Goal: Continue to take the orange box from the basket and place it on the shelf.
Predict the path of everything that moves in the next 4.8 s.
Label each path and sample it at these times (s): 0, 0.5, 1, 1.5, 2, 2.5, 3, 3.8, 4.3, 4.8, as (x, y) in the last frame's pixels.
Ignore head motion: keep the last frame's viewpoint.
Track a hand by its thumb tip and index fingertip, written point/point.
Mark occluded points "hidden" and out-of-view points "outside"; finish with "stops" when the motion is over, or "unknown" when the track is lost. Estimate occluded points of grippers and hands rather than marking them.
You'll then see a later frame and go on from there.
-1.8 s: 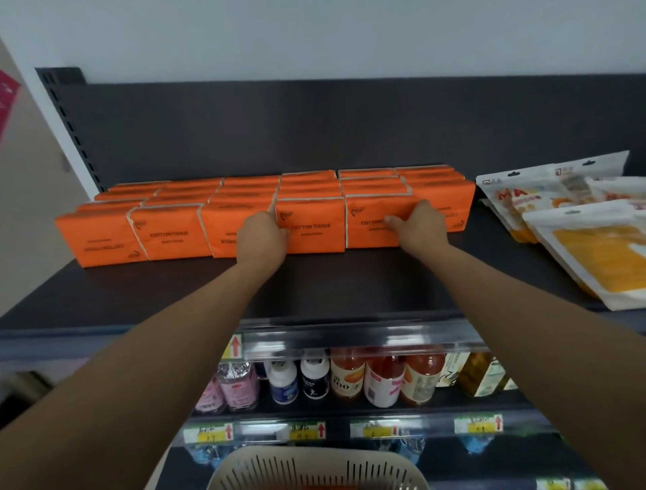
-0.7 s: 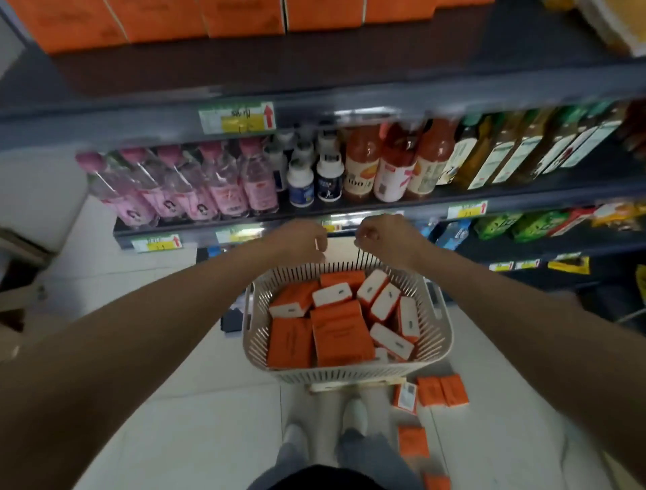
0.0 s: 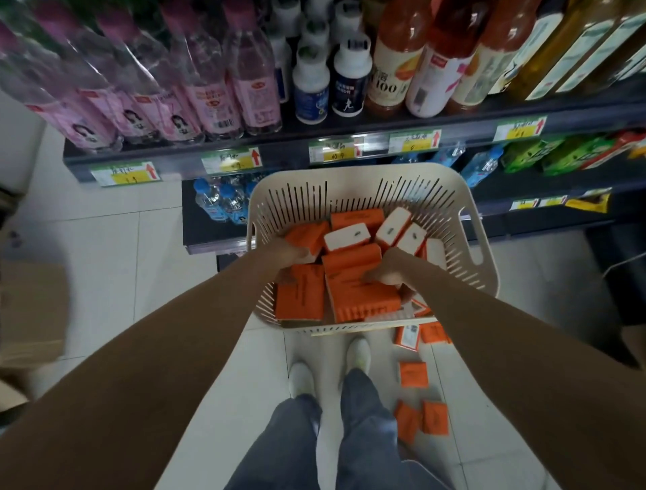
orange tissue pack: (306, 240) (313, 234) (305, 226) (348, 168) (454, 10) outside outside outside outside outside
orange tissue pack: (358, 281) (357, 281) (386, 247) (457, 157) (617, 58) outside outside outside outside outside
left hand: (313, 253)/(295, 234) (313, 236)/(303, 238) (324, 231)/(323, 231) (326, 179)/(323, 162) outside outside outside outside outside outside
right hand: (362, 278)/(379, 262) (356, 277)/(372, 266) (388, 247)/(395, 226) (486, 127)/(490, 109) outside outside outside outside outside outside

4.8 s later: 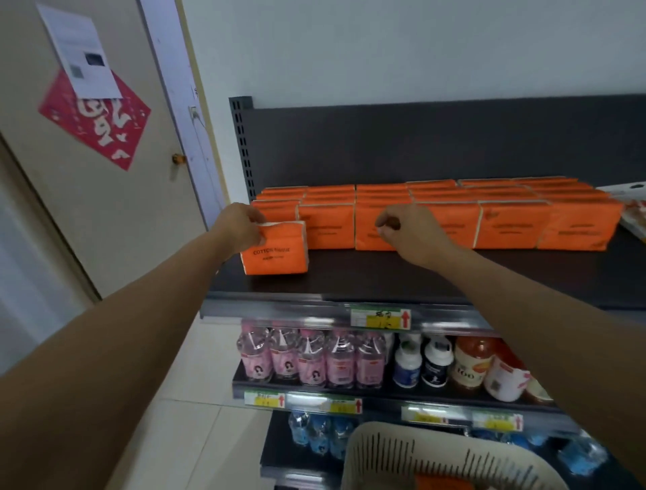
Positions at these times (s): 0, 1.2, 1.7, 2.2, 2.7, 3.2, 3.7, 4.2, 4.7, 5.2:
orange tissue pack: (276, 249) (261, 239) stops
orange tissue pack: outside outside outside outside outside outside outside outside (432, 398) (357, 251)
orange tissue pack: outside outside outside outside outside outside outside outside (527, 400) (489, 270)
left hand: (259, 243)/(261, 220) (407, 365)/(404, 348) unknown
right hand: (380, 226)/(376, 223) (454, 364)/(451, 363) outside outside outside outside outside outside (544, 372)/(529, 353) (512, 251)/(496, 222)

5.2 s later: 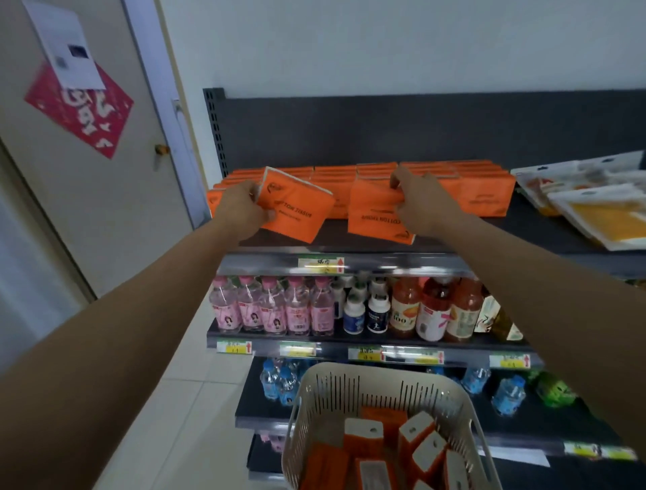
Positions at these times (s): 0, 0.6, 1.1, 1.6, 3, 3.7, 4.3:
orange tissue pack: (295, 205) (284, 206) stops
orange tissue pack: (381, 212) (347, 201) (339, 206) (332, 204) stops
orange tissue pack: (363, 435) (363, 435) (363, 435) (363, 435) (363, 435) (368, 432) (365, 410)
orange tissue pack: (427, 456) (427, 456) (427, 456) (427, 456) (427, 456) (417, 455) (418, 429)
left hand: (273, 213)/(268, 197) (266, 212)/(262, 202) (267, 215)/(259, 201) (263, 215)/(259, 203) (368, 358)/(365, 351) (374, 435)/(365, 413) (352, 407)/(351, 398)
right hand: (404, 202)/(395, 182) (365, 188)/(355, 176) (355, 197)/(345, 184) (345, 194)/(339, 179) (399, 341)/(406, 345) (431, 460)/(412, 429) (428, 419)/(423, 404)

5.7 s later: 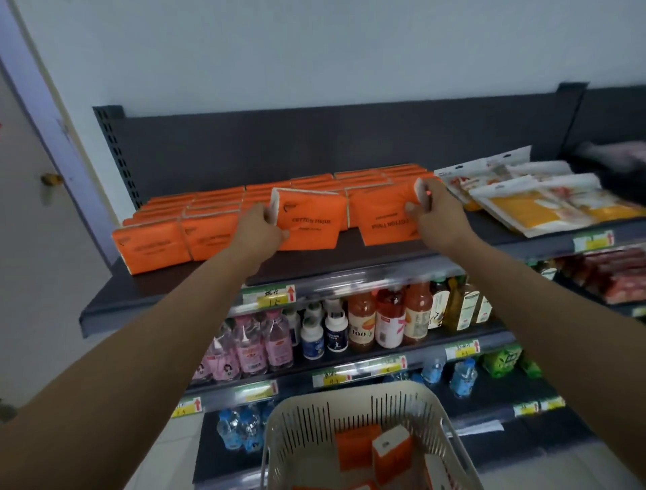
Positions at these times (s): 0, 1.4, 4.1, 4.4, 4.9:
orange tissue pack: (308, 219) (339, 217) hidden (328, 216) (328, 216)
orange tissue pack: (357, 446) (357, 446) (353, 451) (340, 427) (321, 357)
orange tissue pack: (392, 452) hidden (390, 443) (392, 405) (388, 338)
left hand: (287, 230)/(279, 215) (320, 237)/(311, 223) (342, 456)/(339, 448) (331, 414)/(325, 405) (311, 349)/(303, 332)
right hand: (409, 201)/(415, 195) (401, 200)/(396, 193) (397, 447)/(393, 425) (391, 393)/(396, 376) (388, 318)/(391, 293)

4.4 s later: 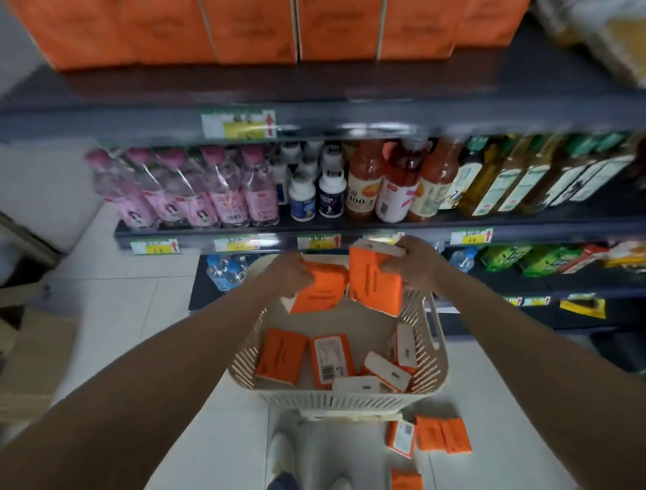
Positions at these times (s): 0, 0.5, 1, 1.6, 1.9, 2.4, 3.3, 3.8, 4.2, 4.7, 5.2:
orange tissue pack: (318, 288) (295, 208) (220, 100) (41, 11) (37, 31) (76, 46) (81, 34) (62, 31) stops
orange tissue pack: (376, 277) (380, 185) (363, 85) (217, 9) (182, 31) (172, 44) (156, 25) (159, 30) stops
left hand: (310, 275)/(305, 266) (281, 192)/(276, 172) (179, 94)/(152, 56) outside outside (19, 37)/(15, 17) (19, 25)/outside (238, 177)/(239, 170) (301, 327)/(309, 320) (320, 345)/(313, 322) (324, 355)/(319, 343)
right hand: (379, 265)/(389, 250) (396, 164)/(410, 130) (351, 29)/outside outside outside (148, 12)/outside outside (285, 163)/(296, 164) (368, 335)/(371, 328) (363, 364)/(373, 347) (374, 372)/(381, 355)

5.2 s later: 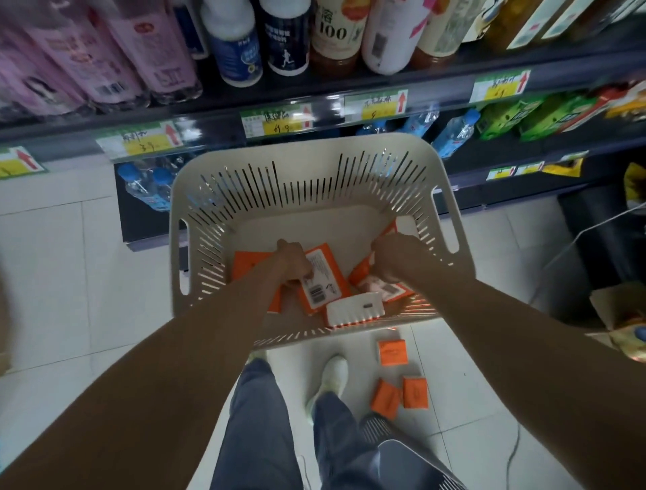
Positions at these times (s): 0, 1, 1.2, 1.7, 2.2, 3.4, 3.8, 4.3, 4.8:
orange tissue pack: (321, 278) (269, 212) (256, 178) hidden hidden hidden hidden hidden hidden
orange tissue pack: (382, 280) (412, 162) (447, 94) hidden hidden outside outside stops
left hand: (310, 274)/(300, 259) (240, 196)/(231, 90) (214, 148)/(214, 40) unknown
right hand: (373, 285)/(379, 263) (444, 134)/(450, 31) (508, 48)/(507, 4) unknown

